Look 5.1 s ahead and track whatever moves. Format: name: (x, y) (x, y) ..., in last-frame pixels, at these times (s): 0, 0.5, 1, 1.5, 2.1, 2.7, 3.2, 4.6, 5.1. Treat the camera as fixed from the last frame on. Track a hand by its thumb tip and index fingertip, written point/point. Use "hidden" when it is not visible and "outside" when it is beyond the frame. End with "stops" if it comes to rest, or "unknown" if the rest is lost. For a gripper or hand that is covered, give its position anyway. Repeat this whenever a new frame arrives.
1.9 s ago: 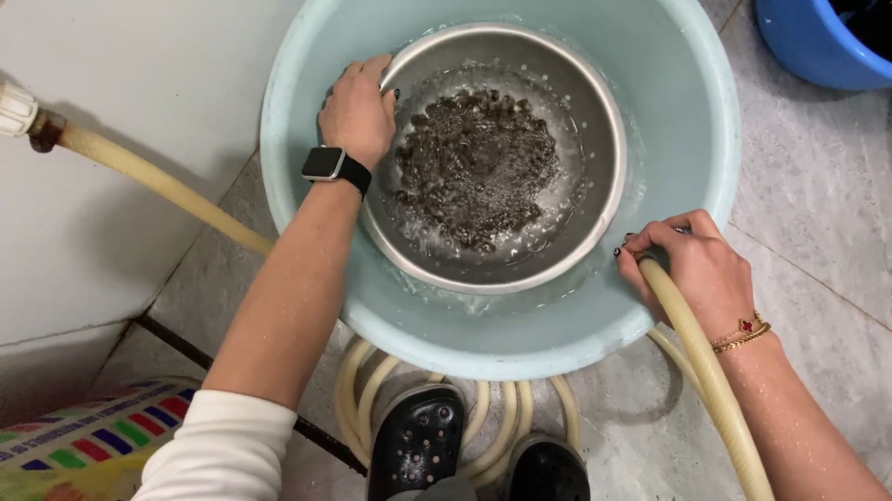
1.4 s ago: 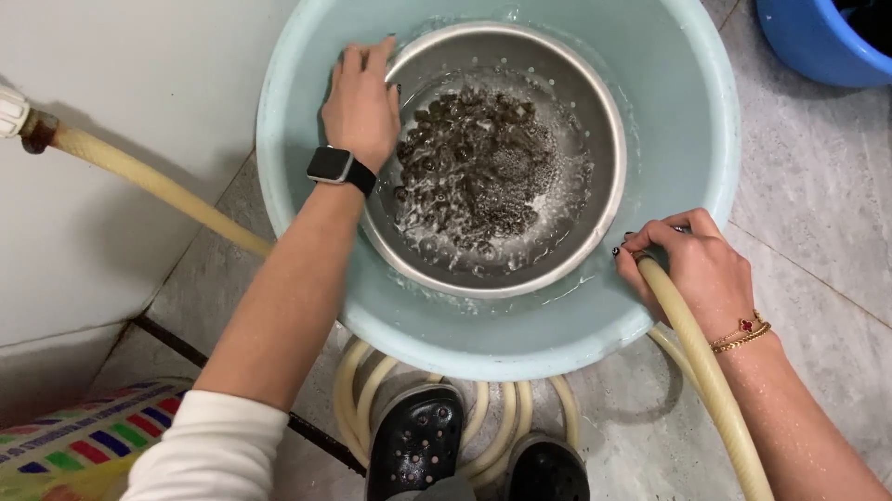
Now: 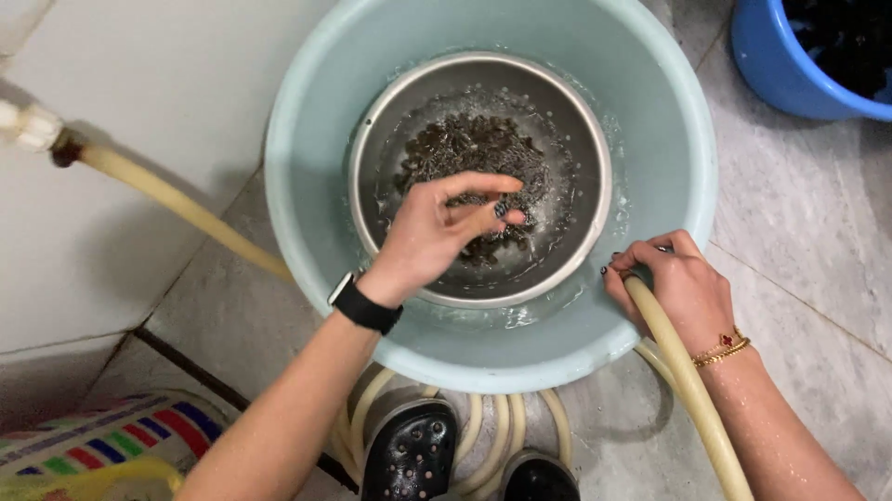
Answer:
long pale yellow hose: (689, 379) (682, 315) (673, 281) (451, 321) (684, 386) (690, 380) (685, 370) stops
small dark snail shell: (503, 205) (405, 224) (242, 238) hidden hidden hidden hidden hidden hidden
left hand: (499, 215)/(513, 187) (401, 259)/(389, 211) (253, 280)/(228, 234) (138, 384)/(86, 320) (530, 231)/(517, 226) (520, 232)/(528, 221) (494, 236)/(506, 224) (418, 145)/(421, 141) (413, 147)/(417, 144)
right hand: (616, 282)/(623, 276) (620, 273)/(630, 263) (628, 265)/(638, 254) (641, 225)/(640, 208) (600, 275)/(607, 267) (609, 272)/(613, 263) (608, 270)/(617, 264) (618, 277)/(628, 269) (616, 275)/(627, 271)

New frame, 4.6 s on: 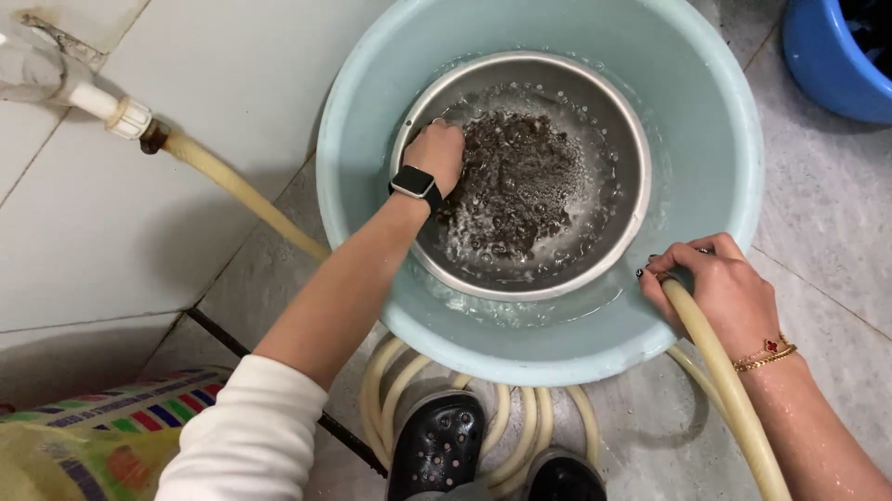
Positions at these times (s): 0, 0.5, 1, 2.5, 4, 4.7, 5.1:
long pale yellow hose: (725, 379) (723, 382) (721, 390) hidden (482, 307) (720, 377) (728, 385)
small dark snail shell: hidden hidden (475, 194) (94, 436) hidden hidden hidden
left hand: (445, 150)/(448, 146) (441, 152)/(444, 149) (500, 211)/(500, 193) (219, 257)/(249, 197) (148, 371)/(43, 287) (538, 230)/(551, 209) (449, 182)/(454, 187)

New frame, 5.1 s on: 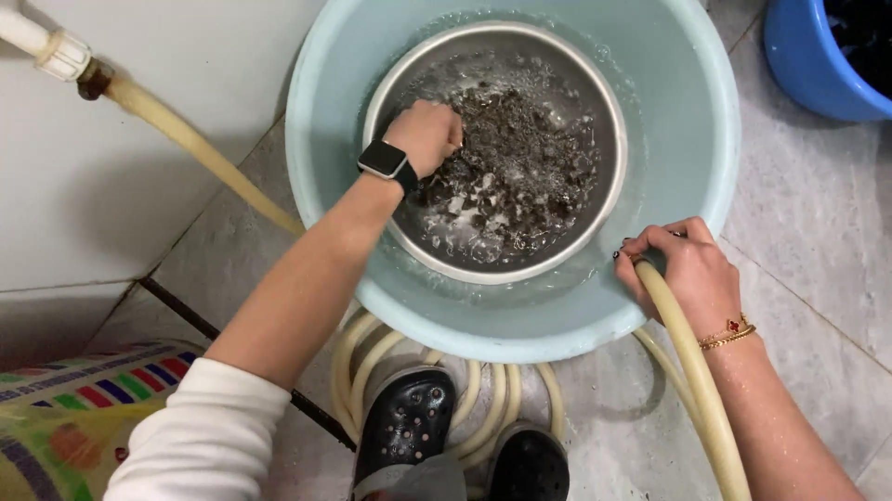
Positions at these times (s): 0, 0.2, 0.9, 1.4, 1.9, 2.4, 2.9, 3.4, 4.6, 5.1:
long pale yellow hose: (698, 369) (695, 368) (691, 384) (691, 388) (692, 385) (694, 387) (691, 386) (689, 375) stops
left hand: (445, 148)/(450, 154) (445, 183)/(459, 163) (477, 152)/(492, 123) (466, 134)/(478, 111) (466, 128)/(482, 121) (469, 129)/(481, 123) (482, 131)/(497, 114) (539, 219)/(553, 182) (521, 168)/(517, 130) (464, 128)/(484, 122)
right hand: (626, 266)/(635, 255) (625, 265)/(633, 255) (621, 269)/(630, 263) (625, 271)/(631, 266) (630, 274)/(636, 268) stops

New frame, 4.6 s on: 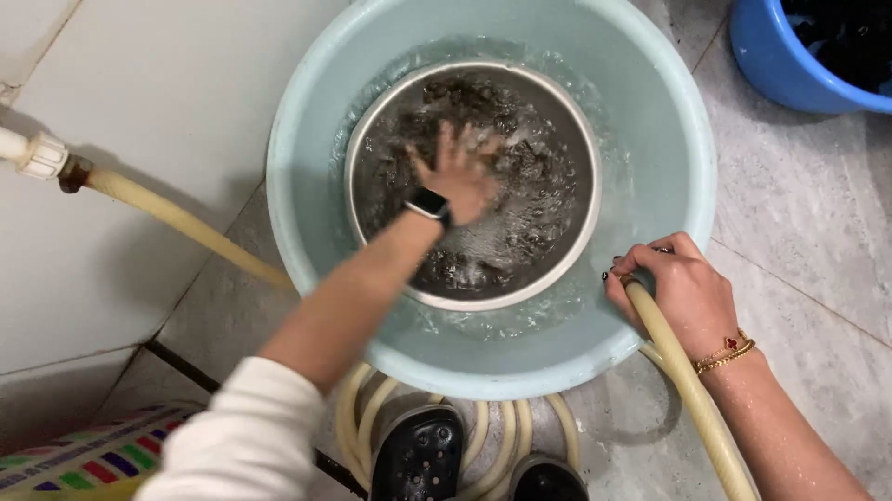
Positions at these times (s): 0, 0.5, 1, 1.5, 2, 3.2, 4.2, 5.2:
round steel colander: (474, 185) (474, 185) (479, 182) (479, 176) (489, 183) (483, 195) (486, 196) (490, 202)
left hand: (499, 190)/(491, 153) (430, 165)/(449, 155) (369, 121)/(374, 102) (370, 112)/(375, 91) (381, 118)/(386, 96) (385, 121)/(390, 98) (390, 123)/(394, 102) (439, 145)/(448, 95)

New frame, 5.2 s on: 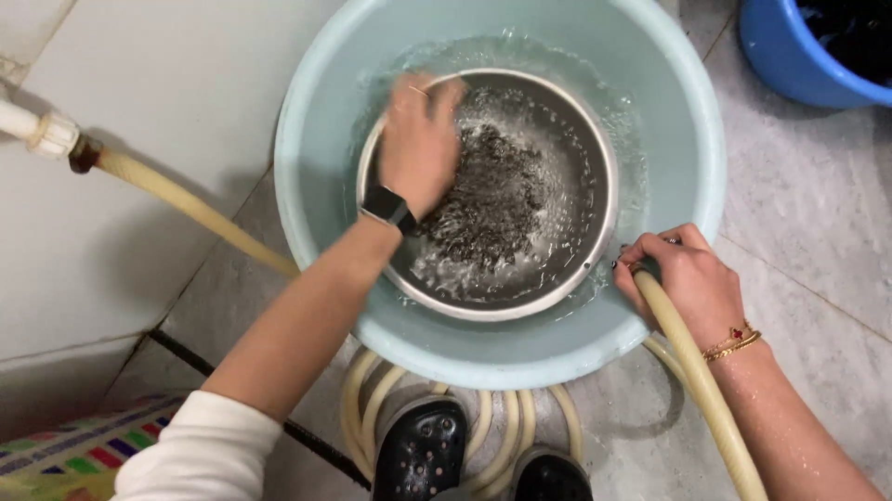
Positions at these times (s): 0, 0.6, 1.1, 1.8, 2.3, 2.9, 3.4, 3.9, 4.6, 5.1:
round steel colander: (488, 193) (488, 193) (488, 193) (488, 193) (488, 193) (488, 193) (483, 188) (490, 201) (495, 180) (499, 170)
long pale yellow hose: (700, 376) (687, 364) (693, 368) (698, 392) (698, 425) outside (521, 480) stops
left hand: (445, 137)/(456, 87) (488, 242)/(483, 206) (511, 270)/(537, 244) outside unknown
right hand: (626, 277)/(632, 268) (623, 274)/(628, 268) (620, 276)/(628, 267) (630, 293)/(640, 286) (638, 301)/(645, 288) (598, 469)/(599, 452) (637, 421)/(612, 382) (594, 242)/(623, 206) (617, 215)/(635, 177) (600, 229)/(610, 202)

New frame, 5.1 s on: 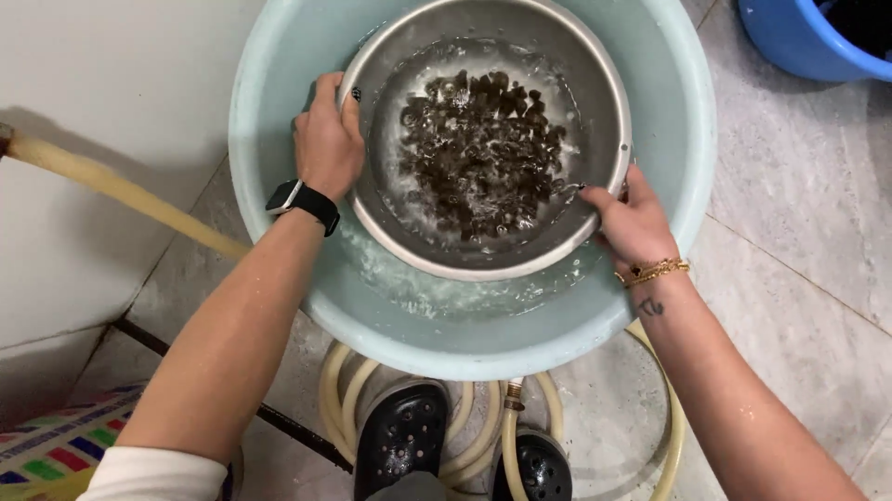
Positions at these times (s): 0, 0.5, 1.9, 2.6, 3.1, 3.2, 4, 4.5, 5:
left hand: (346, 102)/(345, 80) (343, 100)/(336, 79) (343, 103)/(334, 70) (345, 112)/(336, 67) (332, 116)/(325, 72) stops
right hand: (591, 194)/(600, 166) (581, 183)/(579, 175) (580, 188)/(578, 176) (591, 183)/(595, 169) (575, 193)/(577, 166) (574, 195)/(575, 166) (578, 192)/(580, 161) stops

